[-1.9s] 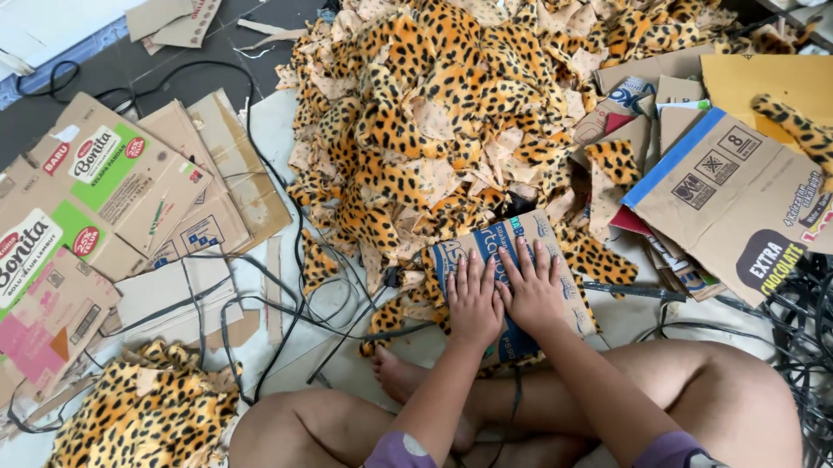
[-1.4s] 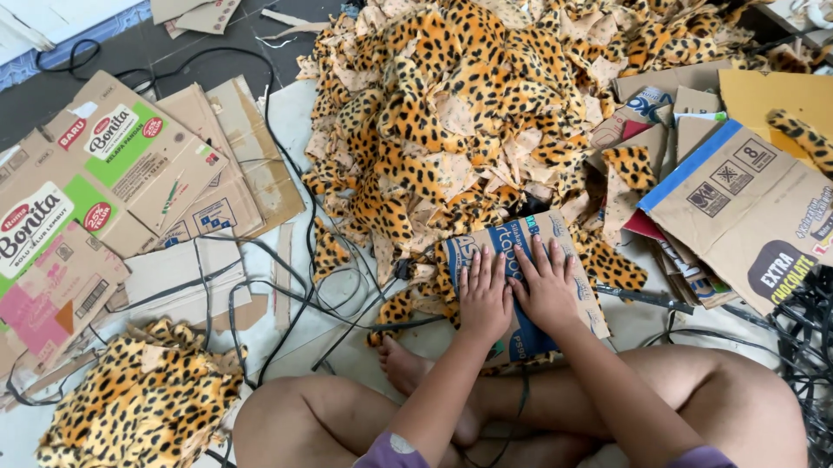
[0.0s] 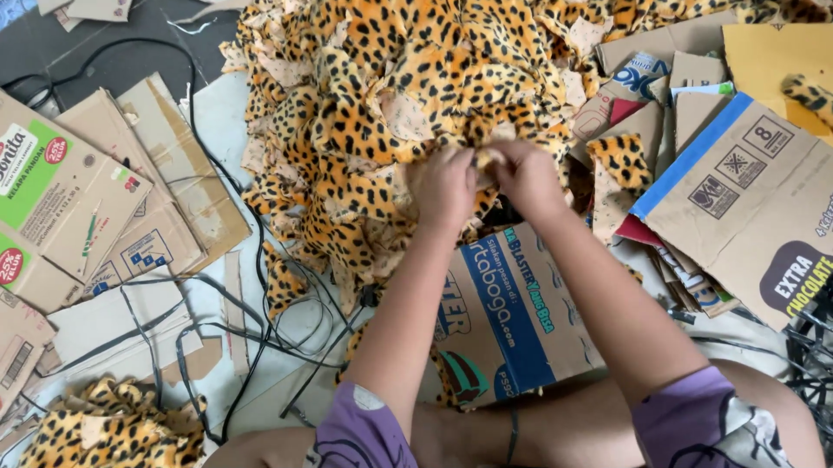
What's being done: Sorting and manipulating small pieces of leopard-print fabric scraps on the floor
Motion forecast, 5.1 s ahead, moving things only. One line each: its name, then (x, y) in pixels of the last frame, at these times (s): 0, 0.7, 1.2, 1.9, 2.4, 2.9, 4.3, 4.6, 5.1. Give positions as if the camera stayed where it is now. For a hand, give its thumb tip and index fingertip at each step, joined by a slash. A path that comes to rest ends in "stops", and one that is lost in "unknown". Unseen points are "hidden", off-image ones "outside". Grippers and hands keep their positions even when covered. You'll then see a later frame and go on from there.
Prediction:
large ragged leopard-print fabric scrap: (487, 159) (535, 151) (519, 325) (495, 306) (489, 301) (471, 314) (467, 326) stops
left hand: (475, 168)/(474, 151) (512, 187)/(487, 129) (498, 353)/(497, 335) (435, 308)/(436, 303) (466, 326)/(444, 300) (466, 365)/(431, 329) (472, 395)/(457, 352) (476, 403)/(464, 362) (459, 374)/(453, 362)
right hand: (489, 169)/(478, 153) (553, 112)/(556, 106) (549, 260)/(545, 259) (593, 261)/(585, 257) (494, 319)/(498, 338) (487, 326)/(496, 293) (464, 357)/(461, 317) (484, 362)/(478, 329) (493, 357)/(479, 325)

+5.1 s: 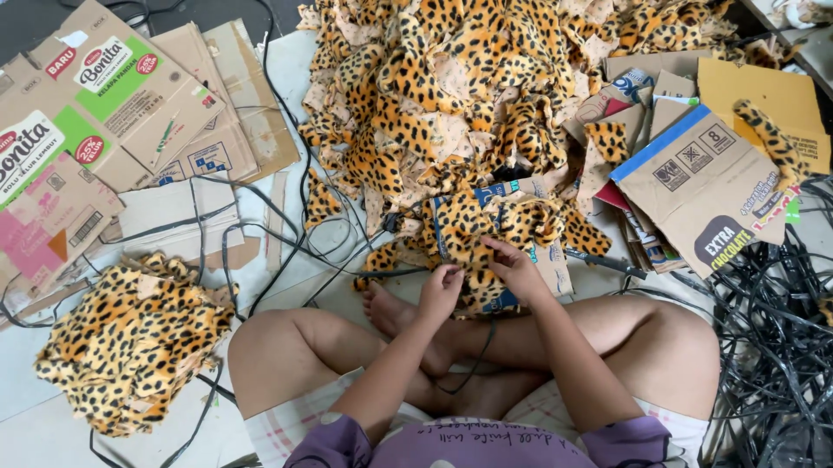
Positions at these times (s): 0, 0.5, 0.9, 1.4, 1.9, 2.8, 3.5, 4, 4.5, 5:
large ragged leopard-print fabric scrap: (479, 237) (477, 236) (479, 240) (481, 243) (482, 240) (487, 231) (494, 233) (490, 229) (506, 243) (503, 246)
left hand: (465, 271)/(460, 269) (466, 255)/(452, 250) (464, 254)/(457, 257) (464, 257)/(450, 259) (456, 246)/(456, 229) (492, 280)/(485, 248) (500, 296)/(484, 248) (517, 281)/(501, 239) (520, 218)/(516, 212) (506, 215)/(504, 213)
right hand: (492, 265)/(485, 240) (478, 276)/(497, 262) (473, 290)/(486, 275) (494, 288)/(495, 272) (489, 292)/(483, 283) (509, 259)/(515, 257) (523, 245)/(540, 217) (541, 216)/(549, 207) (534, 226)/(539, 209) (544, 232)/(542, 229)

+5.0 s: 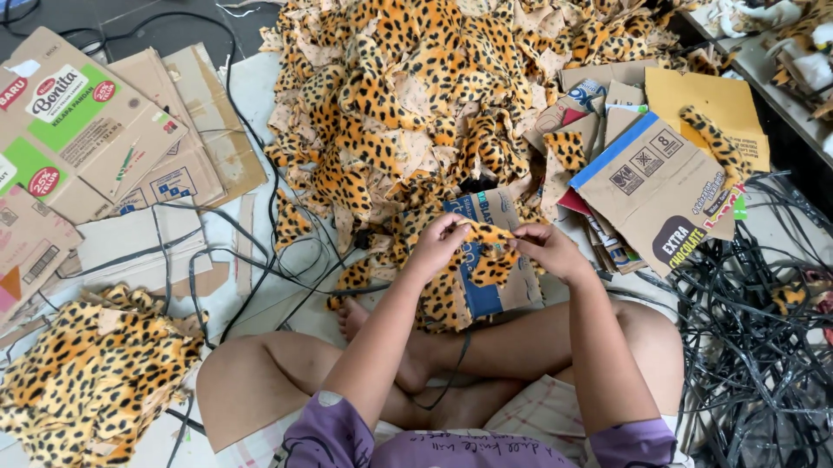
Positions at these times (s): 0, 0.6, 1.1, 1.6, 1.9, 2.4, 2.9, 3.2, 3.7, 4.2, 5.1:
large ragged leopard-print fabric scrap: (469, 260) (446, 284) (432, 251) (429, 233) (426, 233) (423, 235) (430, 240) (430, 239) (451, 269) (455, 270) (468, 204)
left hand: (468, 229)/(467, 227) (432, 255)/(429, 250) (423, 237)/(418, 228) (415, 221)/(418, 208) (413, 220)/(415, 210) (429, 226)/(436, 201) (453, 241)/(451, 210) (463, 252)/(471, 220) (486, 257)/(481, 245) (448, 272)/(444, 263) (457, 234)/(461, 224)
right hand: (507, 243)/(506, 241) (517, 244)/(516, 243) (501, 195)/(505, 195) (506, 194)/(506, 190) (510, 192)/(509, 187) (514, 191)/(510, 184) (508, 203)/(511, 197) (485, 263)/(494, 246) (494, 250)/(495, 228) (493, 259)/(491, 252) (506, 228)/(511, 218)

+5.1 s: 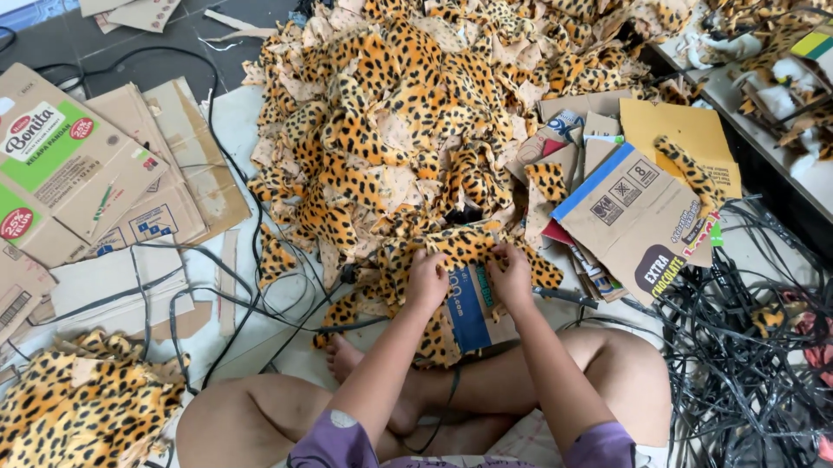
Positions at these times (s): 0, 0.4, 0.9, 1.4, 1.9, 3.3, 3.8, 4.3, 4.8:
large ragged leopard-print fabric scrap: (449, 257) (451, 256) (446, 265) (439, 275) (446, 274) (419, 286) stops
leopard-print fabric scrap: hidden hidden hidden hidden hidden hidden (468, 174) (487, 228) (487, 283)
left hand: (442, 270)/(446, 260) (446, 269)/(452, 252) (476, 276)/(484, 253) (483, 275)/(488, 251) (498, 276)/(493, 244) (450, 263)/(452, 228) (445, 201)/(458, 163) (470, 210)/(484, 199) (469, 298)/(462, 293)
right hand: (491, 262)/(495, 252) (490, 265)/(493, 243) (492, 266)/(500, 244) (509, 313)/(504, 308) (514, 316)/(506, 311) (460, 236)/(456, 214) (456, 188)/(458, 186) (499, 213)/(504, 186) (516, 249)/(499, 229)

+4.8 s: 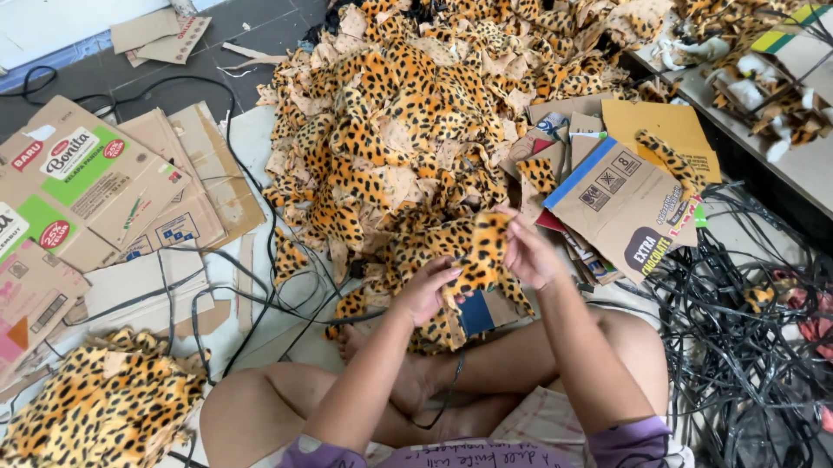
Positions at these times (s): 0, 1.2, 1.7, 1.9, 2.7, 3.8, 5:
leopard-print fabric scrap: (482, 256) (463, 264) (470, 262) (470, 261) (474, 263) (463, 255) (463, 255)
left hand: (466, 270)/(460, 267) (442, 269)/(432, 265) (446, 269)/(451, 265) (450, 272)/(452, 267) (467, 288)/(465, 256) (454, 239)/(450, 210) (444, 169)/(438, 158)
right hand: (506, 223)/(490, 208) (493, 277)/(486, 272) (496, 278)/(492, 267) (495, 284)/(492, 274) (507, 301)/(508, 294) (457, 231)/(467, 208) (467, 188)/(488, 159)

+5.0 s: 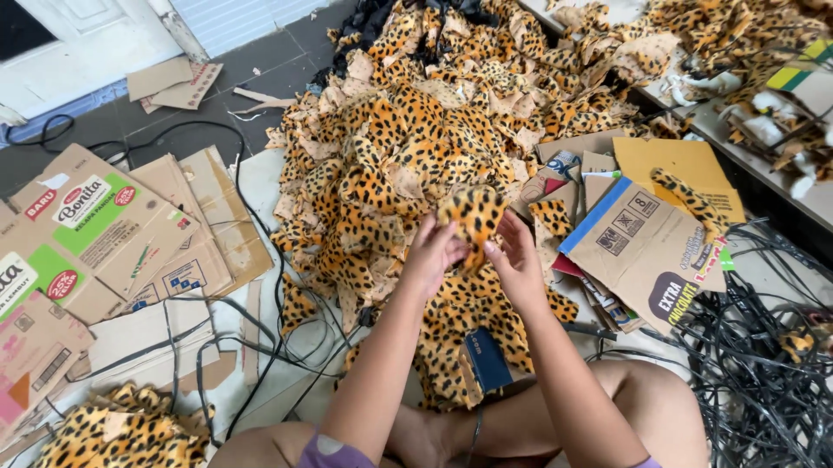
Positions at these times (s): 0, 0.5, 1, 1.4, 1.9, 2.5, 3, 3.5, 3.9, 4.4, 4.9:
small leopard-print fabric scrap: (472, 218) (480, 323) (483, 345) (481, 340) (484, 342) (476, 342) (480, 335) (482, 342) (479, 348) (487, 337) (504, 358)
left hand: (457, 222)/(450, 207) (435, 303)/(435, 304) (452, 338)/(455, 329) (453, 348)/(447, 332) (471, 339)/(457, 305) (450, 341)/(440, 331) (463, 351)/(452, 332) (464, 368)/(472, 329) (463, 330)/(474, 304) (478, 344)/(479, 350) (487, 373)/(484, 352)
right hand: (481, 242)/(503, 210) (506, 298)/(507, 300) (504, 356)/(500, 346) (501, 337)/(503, 327) (492, 335)/(486, 326) (494, 346)/(495, 343) (508, 321)/(508, 320) (507, 335)/(502, 327) (478, 351)/(473, 333) (493, 327)/(491, 306) (526, 341)/(523, 318)

